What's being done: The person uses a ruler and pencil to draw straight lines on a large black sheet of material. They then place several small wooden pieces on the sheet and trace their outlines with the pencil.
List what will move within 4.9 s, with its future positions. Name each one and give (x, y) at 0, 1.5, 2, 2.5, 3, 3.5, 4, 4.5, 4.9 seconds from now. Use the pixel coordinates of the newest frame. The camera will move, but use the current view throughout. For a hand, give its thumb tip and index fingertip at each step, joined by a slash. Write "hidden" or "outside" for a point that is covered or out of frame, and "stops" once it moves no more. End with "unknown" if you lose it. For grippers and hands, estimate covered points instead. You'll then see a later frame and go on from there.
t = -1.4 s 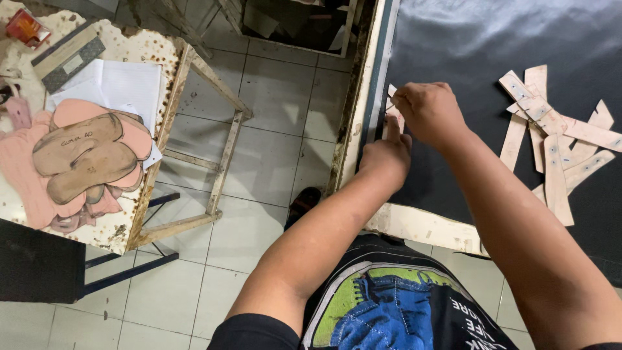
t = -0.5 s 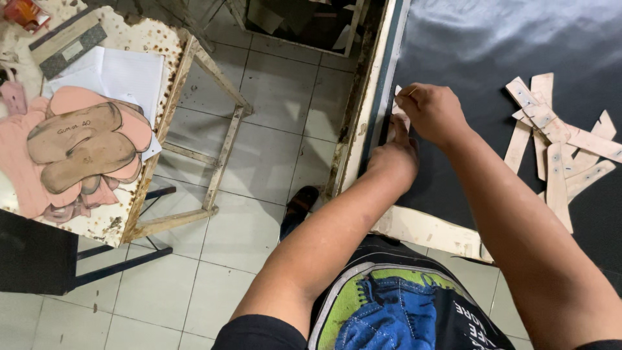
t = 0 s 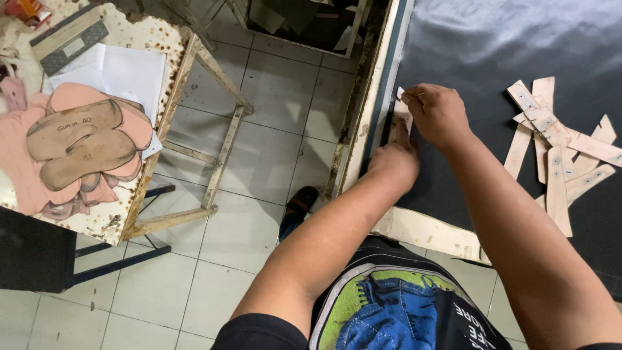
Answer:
thin yellowish marking pencil: (408, 96) (411, 86) (431, 123) (284, 165) (193, 230) (77, 209) (61, 130) (57, 124) (57, 124)
left hand: (405, 159)/(410, 126) (407, 160)/(407, 134) (401, 160)/(403, 148) (287, 147)/(300, 149) (208, 207)/(221, 195) (119, 173)/(133, 173) (96, 114)/(93, 117) (55, 63)/(56, 61) (41, 53)/(45, 56)
right hand: (407, 96)/(407, 92) (409, 89)/(410, 86) (433, 140)/(424, 151) (335, 175)/(330, 176) (270, 197)/(267, 197) (235, 182)/(245, 179) (177, 118)/(191, 118) (206, 119)/(221, 126) (208, 129)/(223, 135)

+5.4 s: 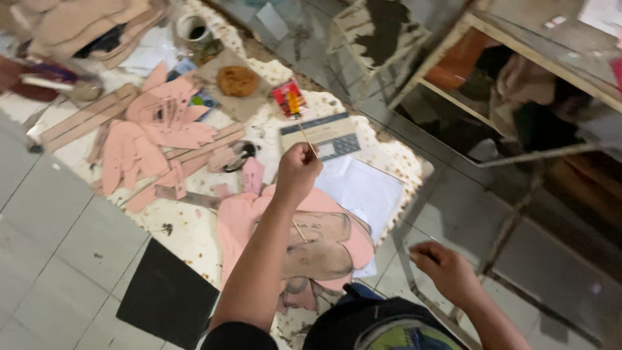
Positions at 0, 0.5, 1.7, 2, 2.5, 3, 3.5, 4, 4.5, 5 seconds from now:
thin golden marking pencil: (309, 143) (468, 295) outside outside outside outside outside outside outside outside
left hand: (319, 161)/(317, 153) (478, 321)/(479, 317) outside outside outside outside outside outside outside outside
right hand: (414, 255)/(413, 251) (469, 325)/(461, 324) outside outside outside outside outside outside outside outside

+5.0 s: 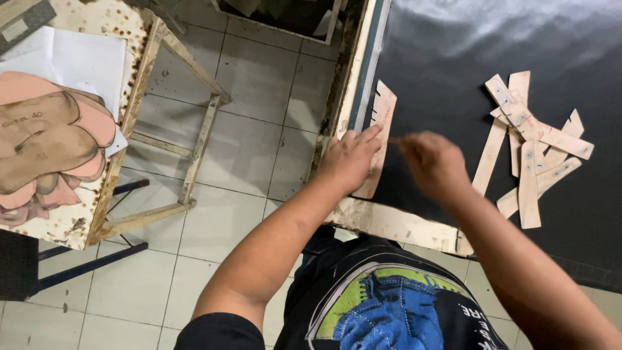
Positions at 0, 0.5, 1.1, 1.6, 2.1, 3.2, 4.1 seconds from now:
long notched pale template strip with red writing: (378, 139) (378, 139) (378, 139) (378, 139) (434, 147) (401, 146) (401, 147)
thin golden marking pencil: (400, 141) (383, 201) (365, 200) (402, 168) hidden hidden hidden
left hand: (363, 162)/(377, 147) (366, 175)/(376, 149) (365, 174)/(375, 152) (367, 158)/(374, 148) (391, 166)/(396, 160) (378, 182)/(389, 136) (379, 185)/(392, 139)
right hand: (404, 146)/(403, 143) (389, 210)/(387, 203) (370, 209)/(368, 201) (403, 167)/(392, 169) (422, 171)/(405, 178) (395, 196)/(406, 163) (392, 199)/(405, 164)

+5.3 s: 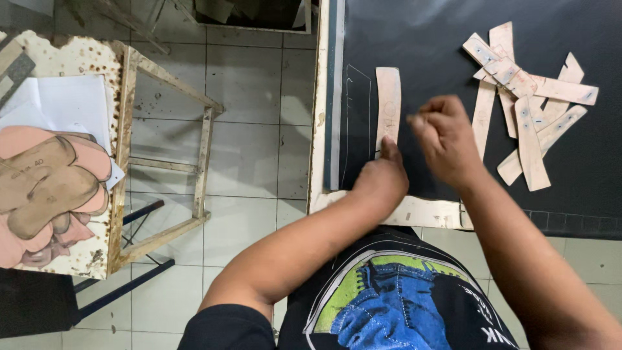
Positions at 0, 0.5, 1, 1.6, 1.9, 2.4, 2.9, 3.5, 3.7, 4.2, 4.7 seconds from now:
thin golden marking pencil: hidden hidden (386, 76) (392, 61) (409, 67) (404, 178) (395, 184) (385, 190) (387, 176) (397, 153) (385, 165)
left hand: (391, 168)/(384, 140) (390, 187)/(390, 170) (389, 170)/(386, 142) (393, 167)/(391, 151) (390, 166)/(388, 158) (384, 170)/(385, 161) (384, 171)/(390, 144) (380, 151)/(387, 150) (379, 150)/(385, 151) (382, 141)/(388, 143) (379, 137)/(386, 140)
right hand: (409, 127)/(408, 122) (380, 140)/(383, 137) (386, 75)/(387, 72) (391, 63)/(391, 60) (412, 68)/(412, 63) (407, 185)/(407, 179) (399, 194)/(395, 187) (388, 195)/(384, 189) (393, 184)/(390, 177) (398, 158)/(400, 152) (387, 168)/(388, 164)

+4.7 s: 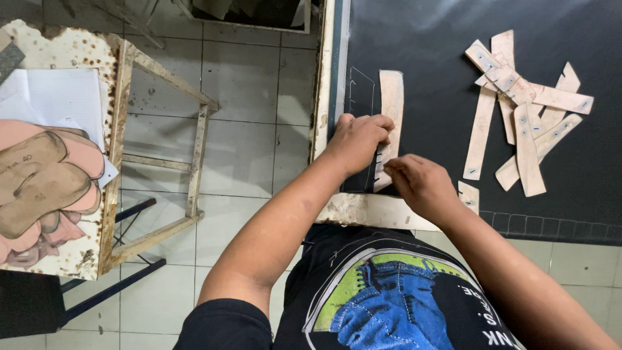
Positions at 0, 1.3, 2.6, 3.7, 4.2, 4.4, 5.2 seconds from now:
long notched pale template strip with red writing: (392, 129) (432, 153) (415, 137) (419, 132) stops
thin golden marking pencil: (387, 169) hidden (429, 164) (430, 155) (427, 139) (426, 134) (420, 105)
left hand: (380, 140)/(387, 144) (412, 143)/(425, 135) (398, 171)/(404, 127) (396, 179)/(408, 145) (410, 181)/(409, 155) (412, 178)/(409, 158) (413, 174)/(412, 159)
right hand: (389, 172)/(389, 168) (455, 154)/(437, 164) (413, 173)/(423, 154) (424, 158)/(426, 148) (406, 141)/(410, 139) (405, 143)/(408, 141) (422, 104)/(422, 101)

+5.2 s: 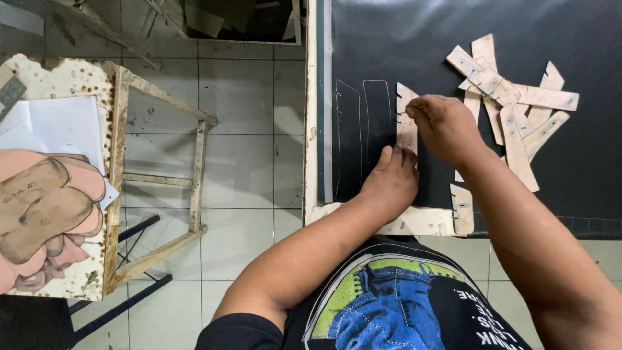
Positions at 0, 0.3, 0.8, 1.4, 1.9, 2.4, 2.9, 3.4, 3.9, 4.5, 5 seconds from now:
thin golden marking pencil: (408, 112) (407, 105) (408, 91) (410, 76) (422, 92) (424, 156) (420, 206) (404, 207) (404, 164) hidden hidden
short pale template piece with slanted end: (463, 209) (463, 209) (463, 209) (463, 209) (463, 209) (463, 209) (463, 209) (463, 209) (463, 209) (469, 207) (533, 133)
left hand: (407, 180)/(406, 164) (407, 181)/(406, 168) (406, 180)/(406, 169) (402, 180)/(405, 170) (402, 179)/(407, 168) (400, 177)/(406, 167) (397, 176)/(402, 169) (393, 174)/(403, 163) (391, 155)/(398, 162) (385, 161)/(394, 150) (387, 158)/(374, 131)
right hand: (410, 111)/(410, 108) (408, 104)/(409, 101) (410, 91)/(413, 88) (405, 80)/(410, 76) (423, 88)/(429, 85) (427, 161)/(429, 156) (424, 212)/(423, 206) (406, 217)/(405, 208) (406, 174)/(407, 168) (447, 206)/(470, 183) (491, 145)/(498, 139)

